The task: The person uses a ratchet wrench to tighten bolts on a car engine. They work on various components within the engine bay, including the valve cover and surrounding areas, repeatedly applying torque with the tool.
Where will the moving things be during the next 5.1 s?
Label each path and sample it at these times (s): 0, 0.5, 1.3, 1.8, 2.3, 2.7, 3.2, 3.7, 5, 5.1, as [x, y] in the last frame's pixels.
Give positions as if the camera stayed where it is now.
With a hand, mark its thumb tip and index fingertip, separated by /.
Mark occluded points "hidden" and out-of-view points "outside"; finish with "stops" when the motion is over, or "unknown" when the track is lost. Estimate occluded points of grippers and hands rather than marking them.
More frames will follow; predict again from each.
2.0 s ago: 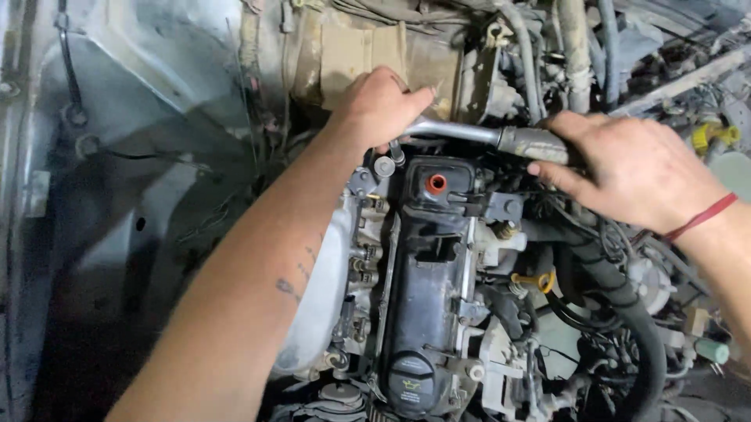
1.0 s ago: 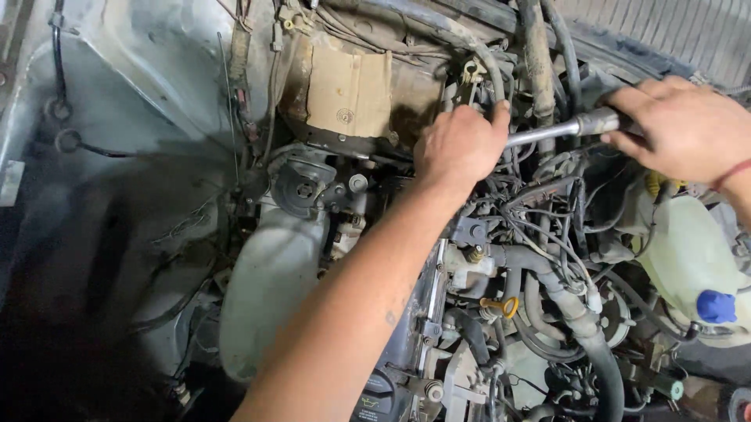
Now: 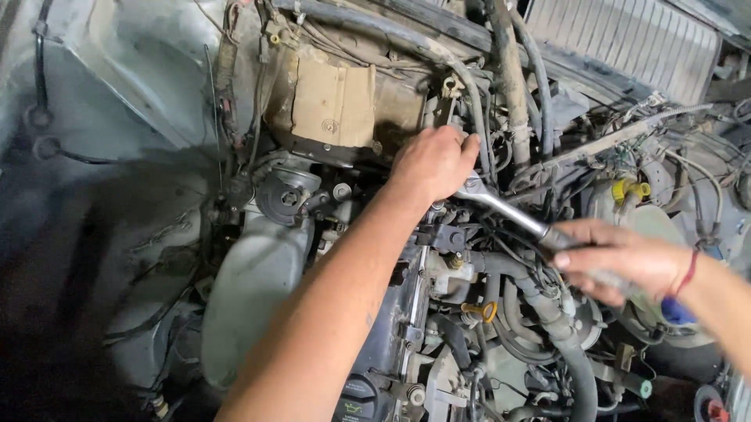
chrome ratchet wrench with grey grip: [535, 229] [469, 272] [449, 248] [446, 229] [411, 175] [437, 244] [367, 314] [558, 299] [513, 172] [508, 170]
left hand: [475, 138]/[457, 169] [511, 161]/[471, 179] [390, 193]/[366, 215] [410, 209]/[376, 213] [414, 215]/[377, 169] [401, 259]/[389, 214] [367, 247]/[371, 238] [474, 232]/[467, 222] [471, 211]/[450, 206] [466, 207]/[444, 197]
right hand: [556, 263]/[564, 265] [460, 325]/[454, 310] [473, 272]/[479, 252] [468, 251]/[464, 225] [442, 183]/[440, 133] [464, 284]/[506, 280] [366, 384]/[368, 353] [609, 375]/[581, 325] [559, 157]/[553, 128] [553, 168]/[551, 128]

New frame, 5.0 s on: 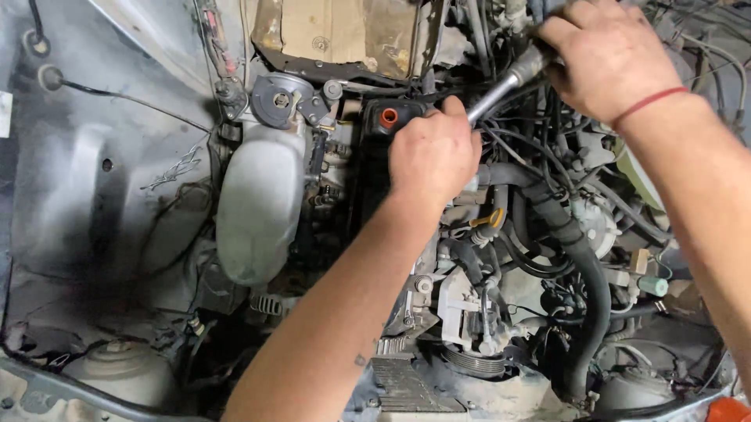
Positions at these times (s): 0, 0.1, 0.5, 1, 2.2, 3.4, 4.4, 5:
chrome ratchet wrench with grey grip: [508, 83] [503, 82] [534, 155] [446, 258] [449, 242] [394, 300] [422, 220] [406, 273]
left hand: [467, 130]/[445, 126] [462, 127]/[439, 119] [457, 152]/[456, 146] [455, 180]/[452, 173] [364, 215]/[361, 200] [344, 238]/[355, 217] [382, 224]/[372, 212] [355, 240]/[346, 224]
right hand: [556, 62]/[548, 31] [550, 75]/[546, 30] [552, 183]/[570, 166] [434, 320]/[434, 308] [476, 270]/[480, 234] [415, 348]/[423, 346] [449, 257]/[460, 215] [427, 325]/[426, 286]

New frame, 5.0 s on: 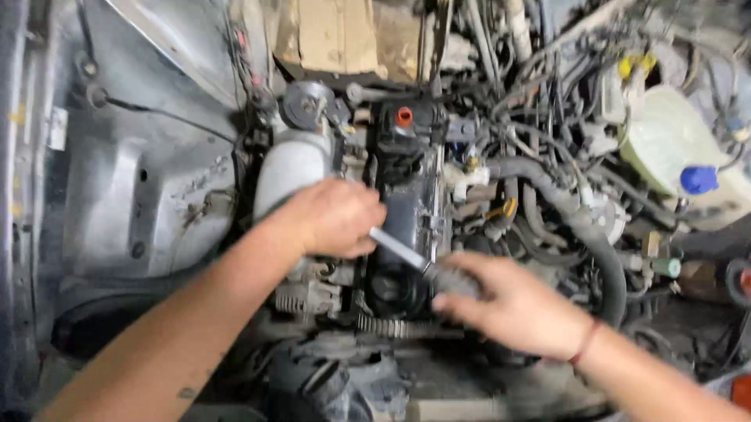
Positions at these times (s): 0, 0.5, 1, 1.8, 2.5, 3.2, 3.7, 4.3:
chrome ratchet wrench with grey grip: [419, 261] [530, 249] [538, 205] [524, 182] [523, 241] [433, 325] [532, 272] [543, 253]
left hand: [369, 235]/[360, 221] [468, 234]/[456, 216] [470, 208]/[459, 210] [466, 200]/[455, 193] [462, 224]/[459, 211] [458, 237]/[454, 232] [463, 232]/[457, 213] [463, 214]/[463, 212]
right hand: [443, 305]/[439, 272] [568, 281]/[544, 261] [583, 220]/[566, 207] [564, 178]/[570, 158] [554, 283]/[546, 268] [406, 374]/[411, 362] [549, 313]/[553, 282] [562, 285]/[570, 290]

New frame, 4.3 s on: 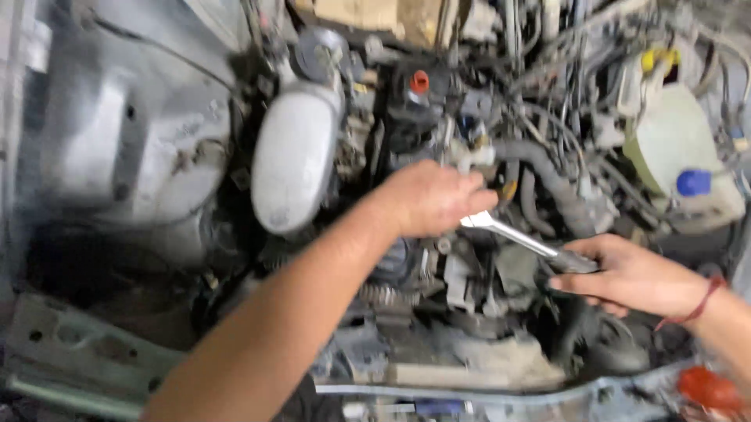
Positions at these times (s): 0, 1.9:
chrome ratchet wrench with grey grip: [547, 252] [349, 410]
left hand: [470, 203]/[469, 201] [340, 360]/[368, 318]
right hand: [559, 286]/[566, 292] outside/[336, 403]

